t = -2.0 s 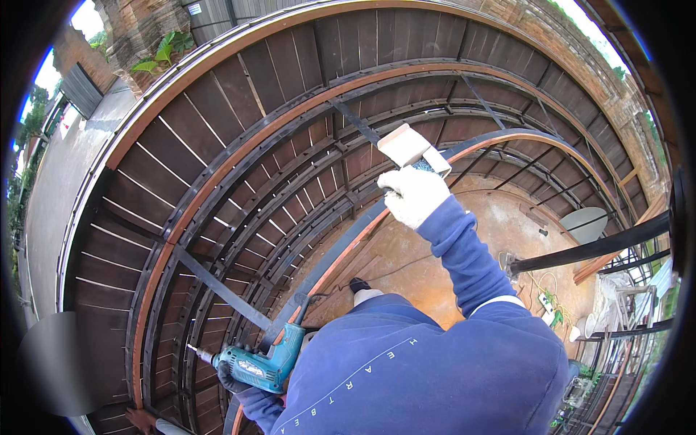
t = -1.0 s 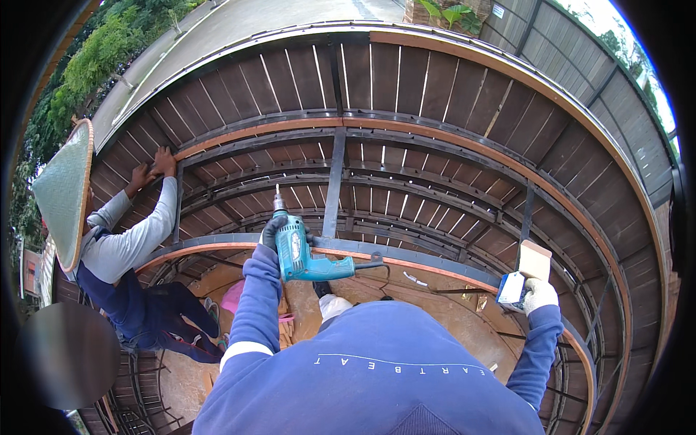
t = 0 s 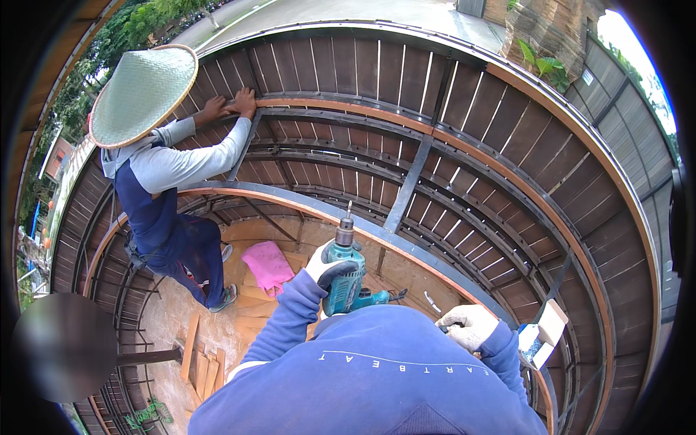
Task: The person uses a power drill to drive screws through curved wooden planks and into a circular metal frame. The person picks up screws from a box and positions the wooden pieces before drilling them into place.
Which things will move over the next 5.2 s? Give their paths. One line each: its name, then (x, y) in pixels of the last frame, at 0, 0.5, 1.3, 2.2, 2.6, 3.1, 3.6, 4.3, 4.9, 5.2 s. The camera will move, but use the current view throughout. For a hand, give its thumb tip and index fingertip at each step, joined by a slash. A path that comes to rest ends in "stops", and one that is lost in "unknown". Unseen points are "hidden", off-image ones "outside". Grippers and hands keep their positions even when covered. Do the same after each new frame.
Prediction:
teal power drill: (344, 277) (307, 247) (272, 220) (265, 202) (305, 173) (307, 153) stops
small metal screw: hidden hidden (277, 177) (273, 127) (304, 116) (316, 109) stops
left hand: (353, 267)/(356, 248) (318, 261)/(325, 231) (276, 235)/(292, 209) (270, 184)/(287, 177) (304, 148)/(320, 155) (313, 136)/(321, 142) stops
right hand: (450, 334)/(440, 327) (381, 232)/(373, 209) (286, 177)/(281, 164) (280, 231)/(285, 185) (315, 198)/(322, 164) (312, 177)/(322, 148) (308, 175)/(319, 147) stops

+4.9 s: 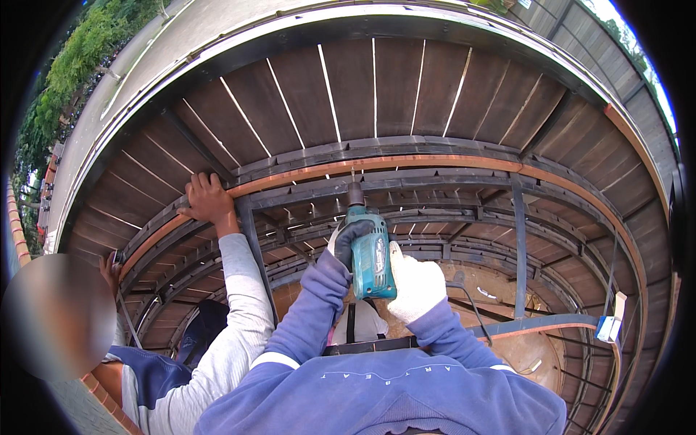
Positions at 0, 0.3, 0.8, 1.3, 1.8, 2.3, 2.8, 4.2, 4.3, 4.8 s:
teal power drill: (370, 254) (370, 254) (369, 253) (371, 250) (370, 250) (368, 265) (407, 340) (416, 345) stops
left hand: (367, 227)/(376, 220) (366, 227)/(375, 219) (365, 225)/(376, 217) (366, 222)/(377, 212) (364, 221)/(376, 211) (361, 233)/(378, 227) (397, 314)/(409, 293) (408, 330)/(414, 303) stops
right hand: (393, 292)/(396, 244) (393, 293)/(397, 245) (389, 287)/(396, 245) (389, 286)/(398, 243) (389, 287)/(396, 252) (392, 306)/(397, 255) (520, 345)/(523, 327) (608, 315)/(608, 312) (608, 315)/(608, 313) (601, 314)/(601, 308)

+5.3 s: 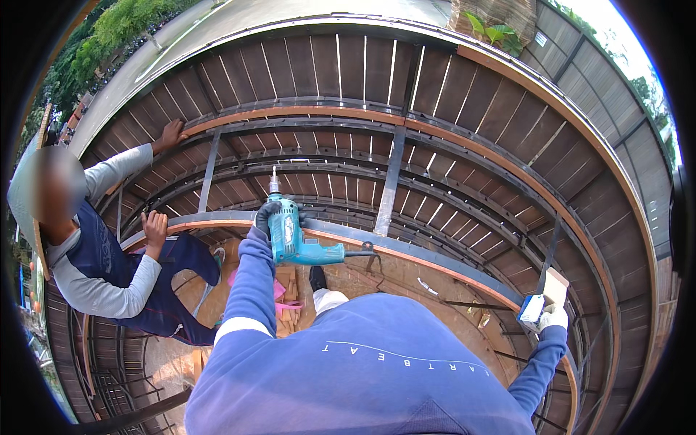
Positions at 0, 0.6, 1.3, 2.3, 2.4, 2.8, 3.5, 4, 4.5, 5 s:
teal power drill: (285, 231) (271, 226) (281, 228) (304, 272) (311, 276) (316, 292) (347, 283) (359, 285) stops
small metal screw: hidden hidden hidden hidden hidden hidden (384, 247) (405, 253) (408, 257) (403, 251)
left hand: (276, 204)/(292, 197) (265, 199)/(281, 199) (270, 201)/(288, 195) (304, 258)/(310, 238) (315, 268)/(318, 244) (333, 300)/(331, 269) (356, 304)/(359, 276) (368, 304)/(372, 281) (367, 309)/(372, 282) (366, 303)/(367, 282)
right hand: (549, 315)/(547, 312) (552, 314)/(552, 307) (539, 313)/(540, 313) (420, 306)/(410, 301) (415, 305)/(405, 300) (391, 269)/(383, 250) (406, 262)/(398, 241) (421, 265)/(414, 249) (430, 256)/(413, 241) (419, 247)/(400, 234)

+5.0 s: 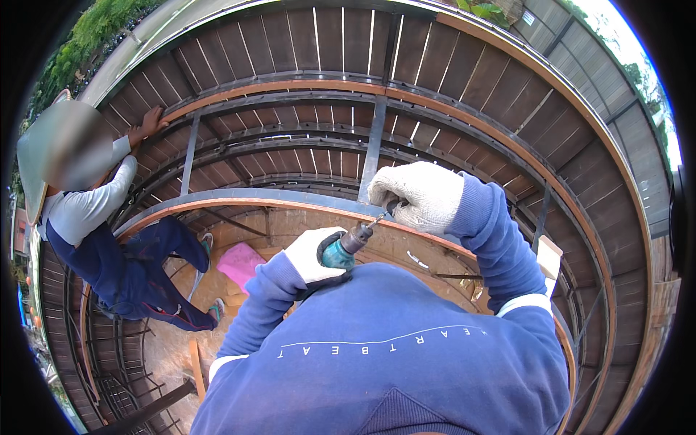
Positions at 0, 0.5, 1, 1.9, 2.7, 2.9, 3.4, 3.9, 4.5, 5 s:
teal power drill: (338, 253) (302, 255) (225, 241) (232, 224) (182, 200) (186, 186) (195, 156) (192, 154) stops
small metal screw: (383, 214) (323, 184) (178, 178) (198, 161) (168, 143) (174, 134) (189, 110) stops
left hand: (349, 273)/(349, 251) (319, 262)/(316, 237) (217, 221)/(224, 208) (217, 204)/(223, 194) (177, 183)/(190, 179) (181, 169)/(197, 169) (192, 142)/(208, 144) (190, 142)/(204, 143) stops
right hand: (400, 209)/(379, 197) (366, 211)/(356, 170) (267, 268)/(240, 220) (255, 247)/(239, 210) (195, 222)/(194, 194) (199, 208)/(198, 180) (208, 176)/(206, 149) (201, 173)/(200, 148) (194, 173)/(194, 149) (191, 176)/(193, 150)

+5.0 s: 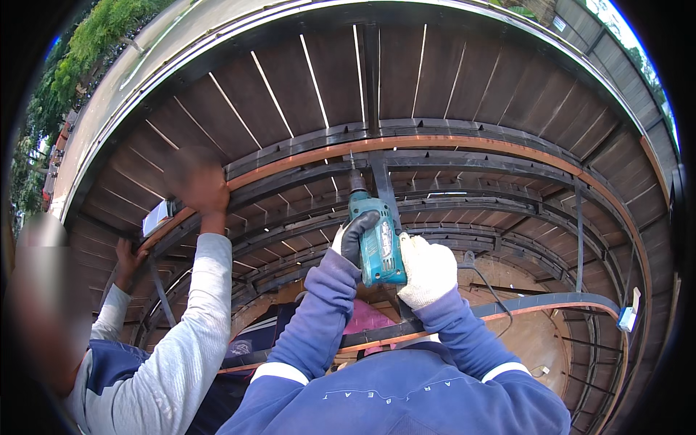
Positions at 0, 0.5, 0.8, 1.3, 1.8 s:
teal power drill: (376, 238) (379, 230) (387, 229) (378, 225) (377, 225)
left hand: (371, 214)/(380, 211) (375, 204)/(381, 200) (387, 204)/(385, 200) (378, 200)/(379, 197) (377, 199)/(378, 195)
right hand: (401, 277)/(405, 235) (400, 262)/(408, 229) (406, 260)/(414, 232) (401, 257)/(407, 220) (403, 256)/(405, 218)

